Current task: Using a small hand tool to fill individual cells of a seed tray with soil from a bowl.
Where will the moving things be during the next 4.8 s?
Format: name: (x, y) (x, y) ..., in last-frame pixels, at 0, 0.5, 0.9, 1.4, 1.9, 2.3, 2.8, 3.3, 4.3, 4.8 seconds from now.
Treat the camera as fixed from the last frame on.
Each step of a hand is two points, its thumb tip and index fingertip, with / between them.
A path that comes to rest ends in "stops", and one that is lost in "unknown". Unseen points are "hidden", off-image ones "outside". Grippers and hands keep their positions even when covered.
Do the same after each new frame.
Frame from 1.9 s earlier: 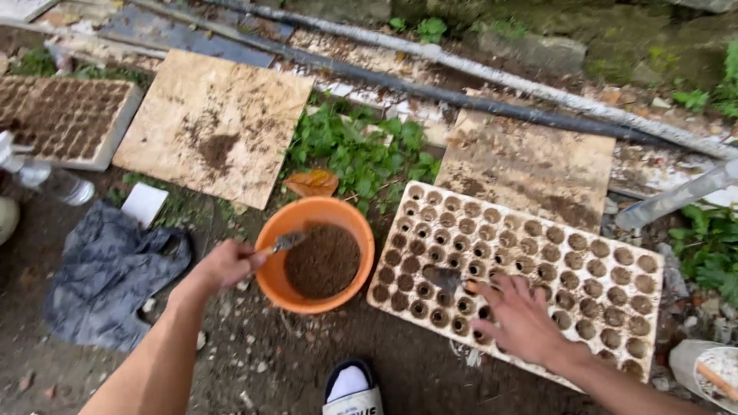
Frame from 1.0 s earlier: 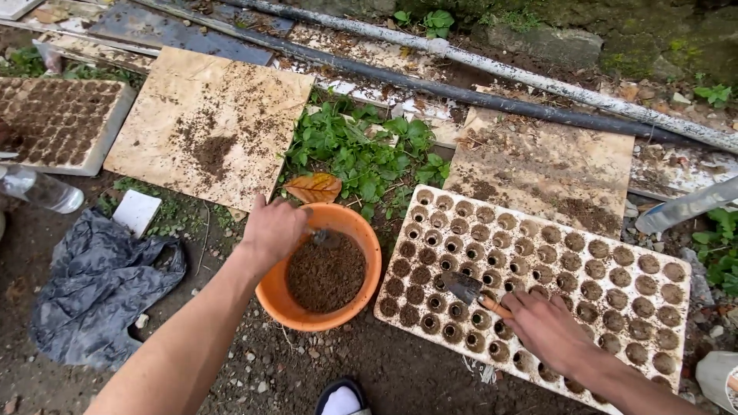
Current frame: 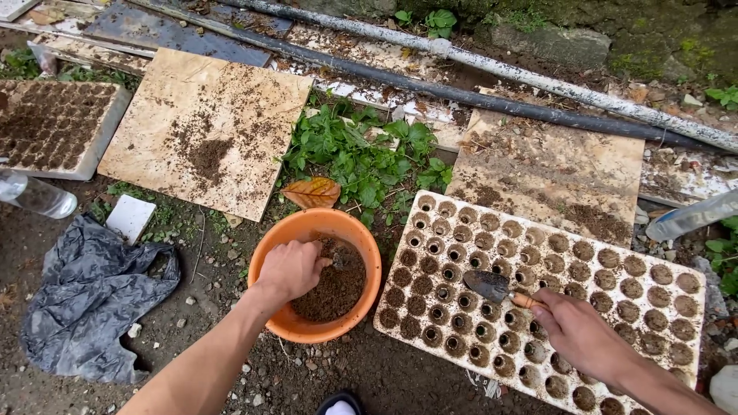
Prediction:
narrow mini trowel with wooden handle: (326, 262) (329, 263) (339, 240) (391, 245) (410, 251) (413, 244) (414, 240) (414, 245) (417, 252) (416, 251)
wide mini trowel with wooden handle: (507, 295) (505, 299) (496, 293) (503, 291) (519, 302) (526, 309) stops
left hand: (322, 260)/(308, 267) (317, 266)/(307, 274) (327, 244)/(322, 251) (384, 241)/(372, 243) (421, 257)/(418, 255) (412, 240)/(409, 242) (413, 239)/(412, 238) (411, 250)/(415, 245) (417, 255)/(420, 254) (418, 255)/(418, 252)
right hand: (539, 313)/(533, 316) (532, 315)/(526, 309) (526, 313)/(522, 318) (532, 311)/(527, 311) (546, 324)/(536, 325) (553, 332)/(555, 345) (553, 324)/(549, 350) (553, 331)/(558, 356) (554, 335)/(560, 347) (549, 337)/(545, 339)

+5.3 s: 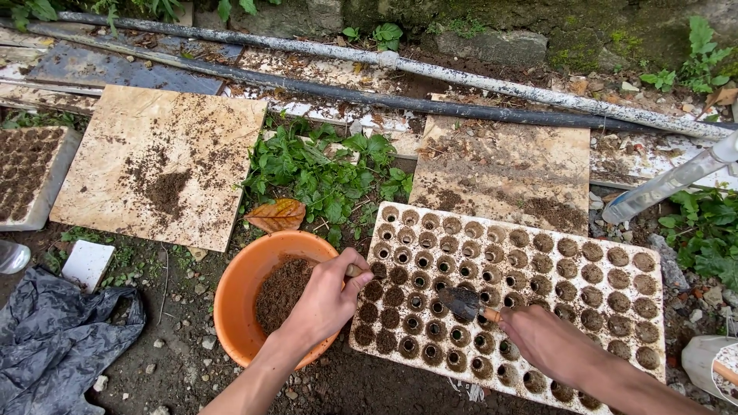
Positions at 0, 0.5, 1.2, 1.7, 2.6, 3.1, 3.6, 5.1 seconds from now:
narrow mini trowel with wooden handle: (361, 273) (354, 265) (356, 266) (360, 266) (253, 275) (258, 288) (265, 295) (255, 283)
left hand: (364, 276)/(365, 277) (363, 263)/(353, 270) (368, 265)/(356, 270) (373, 269)/(363, 272) (252, 272)/(252, 270) (251, 277)/(249, 281) (254, 284)/(255, 286) (223, 267)/(228, 266)
right hand: (506, 334)/(515, 347) (506, 331)/(516, 347) (507, 333)/(512, 344) (504, 332)/(505, 339) (504, 337)/(495, 325) (503, 335)/(492, 325) (499, 334)/(483, 319) (501, 335)/(497, 331)

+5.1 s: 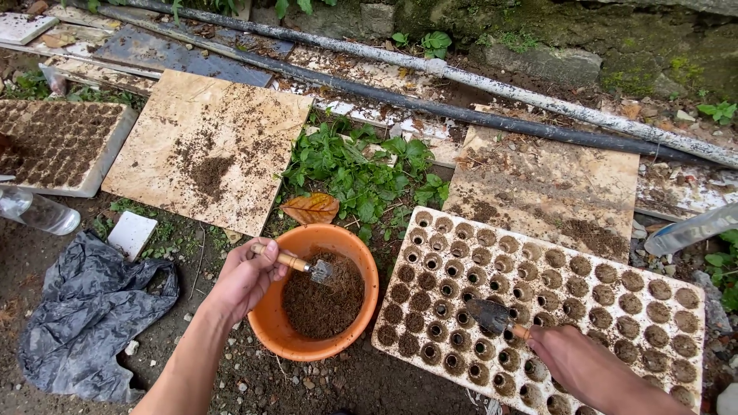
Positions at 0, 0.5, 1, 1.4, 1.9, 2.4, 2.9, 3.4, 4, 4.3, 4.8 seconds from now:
narrow mini trowel with wooden handle: (302, 266) (361, 260) (346, 256) (311, 279) (301, 290) (309, 292) (313, 295) (313, 294) (313, 294) (312, 296) (302, 271)
left hand: (275, 248)/(279, 247) (332, 236)/(337, 237) (318, 232)/(323, 233) (301, 266)/(302, 270) (294, 276)/(294, 281) (296, 279)/(298, 281) (300, 282)/(304, 284) (299, 277)/(301, 278) (299, 279)/(301, 280) (294, 275)/(297, 278) (274, 250)/(279, 255)
right hand: (537, 349)/(532, 345) (538, 349)/(534, 345) (540, 348)/(544, 358) (536, 346)/(538, 355) (541, 348)/(536, 355) (539, 352)/(537, 353) (537, 349)/(537, 356) (538, 347)/(532, 347) (538, 348)/(526, 340) (538, 346)/(531, 352) (539, 351)/(537, 353)

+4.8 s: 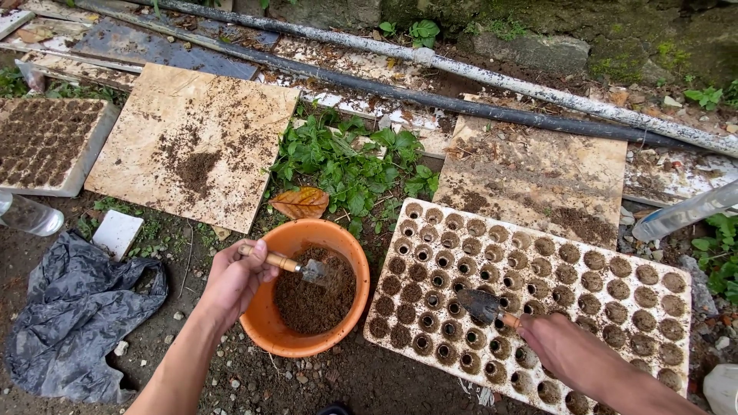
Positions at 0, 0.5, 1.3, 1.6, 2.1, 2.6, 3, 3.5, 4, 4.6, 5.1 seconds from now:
narrow mini trowel with wooden handle: (292, 266) (366, 244) (397, 262) (398, 262) (401, 265) stops
left hand: (263, 247)/(268, 251) (350, 231)/(350, 233) (399, 261)/(394, 259) (400, 260)/(397, 258) (404, 272)/(403, 269) (404, 269)/(402, 266) (406, 269)/(403, 267) (399, 268)/(399, 267) (405, 269)/(401, 270) stops
right hand: (530, 342)/(528, 343) (533, 339)/(533, 345) (533, 337)/(545, 356) (535, 340)/(545, 357) (543, 346)/(546, 359) (532, 338)/(545, 355) (539, 342)/(547, 357) (536, 341)/(548, 359) (541, 345)/(551, 364) (534, 343)/(547, 359) (531, 339)/(546, 359)

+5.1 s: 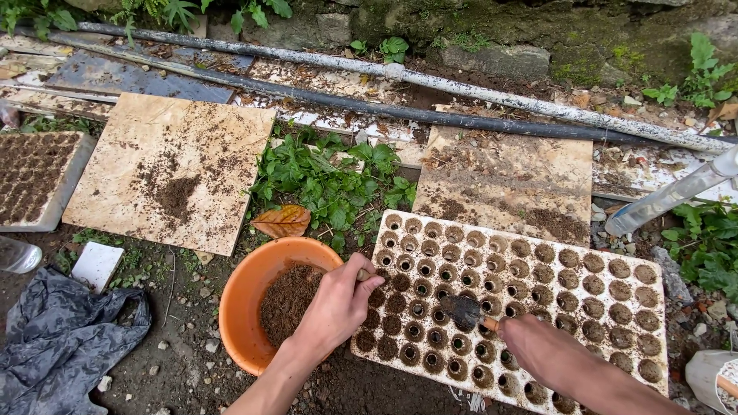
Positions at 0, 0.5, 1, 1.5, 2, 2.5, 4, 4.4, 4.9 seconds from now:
narrow mini trowel with wooden handle: (370, 277) (285, 242) (256, 302) (264, 308) (273, 311) (272, 314) (274, 317) (266, 304) (324, 265)
left hand: (377, 280)/(372, 280) (272, 232)/(273, 236) (257, 296)/(255, 302) (257, 297)/(259, 301) (261, 297)/(262, 302) (256, 299)/(258, 302) (254, 292)/(258, 300) (238, 284)/(244, 288) (291, 246)/(300, 249)
right hand: (506, 338)/(520, 356) (504, 339)/(509, 350) (504, 342)/(498, 337) (506, 337)/(506, 342) (506, 338)/(503, 339) (505, 338)/(516, 354) (504, 339)/(513, 348) (505, 341)/(507, 344) (507, 340)/(520, 354)

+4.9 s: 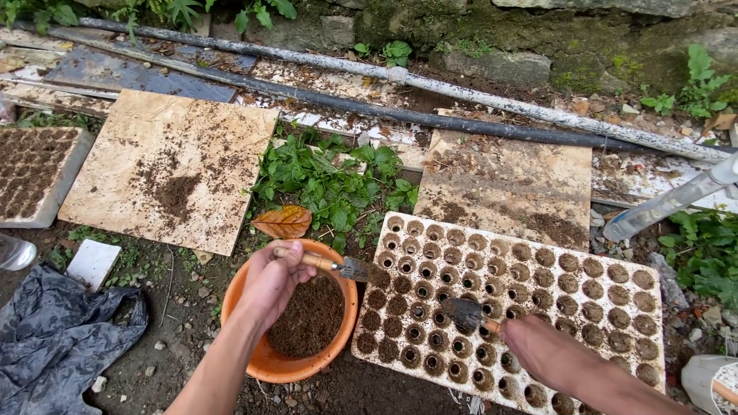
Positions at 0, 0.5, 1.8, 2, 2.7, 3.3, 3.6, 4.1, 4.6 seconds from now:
narrow mini trowel with wooden handle: (329, 265) (381, 265) (397, 281) stops
left hand: (296, 246)/(306, 249) (369, 254)/(370, 254) (401, 283)/(396, 283) (398, 283)/(396, 278) (376, 283)/(398, 281) (388, 284)/(402, 278) (390, 278)/(400, 270) (395, 273)/(395, 272) (395, 280)/(398, 281)

